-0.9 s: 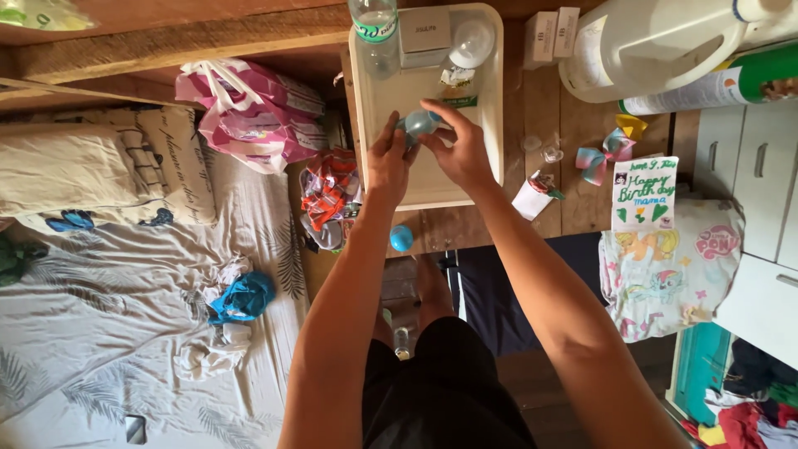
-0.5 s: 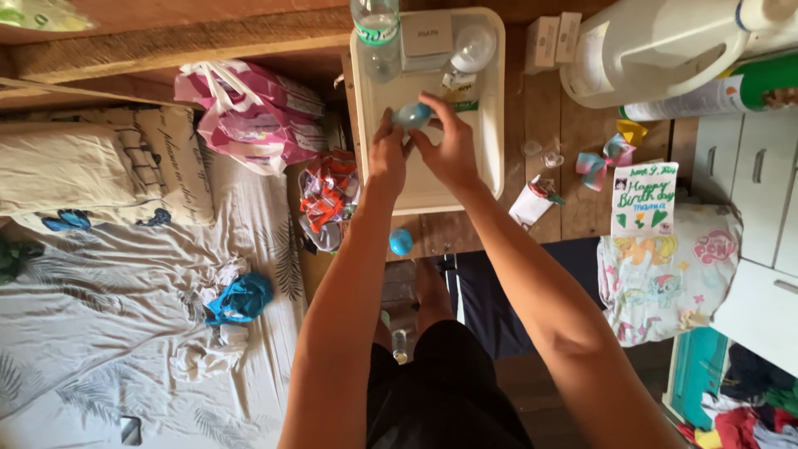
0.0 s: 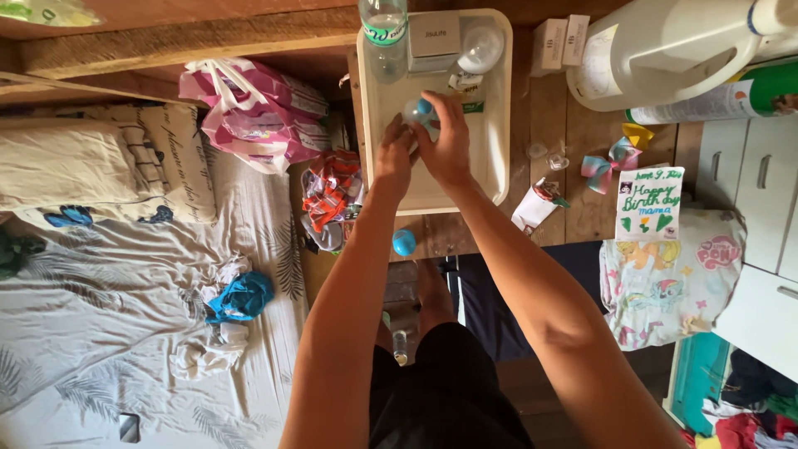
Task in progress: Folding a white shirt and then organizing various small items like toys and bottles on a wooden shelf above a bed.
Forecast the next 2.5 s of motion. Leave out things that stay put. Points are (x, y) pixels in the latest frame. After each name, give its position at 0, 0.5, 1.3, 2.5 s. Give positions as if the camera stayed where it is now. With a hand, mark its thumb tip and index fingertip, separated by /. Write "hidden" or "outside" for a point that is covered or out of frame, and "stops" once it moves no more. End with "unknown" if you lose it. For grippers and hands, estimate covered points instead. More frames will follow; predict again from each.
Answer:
right hand: (415, 125)/(422, 94) (422, 126)/(438, 98) (426, 136)/(440, 99) (435, 151)/(440, 122)

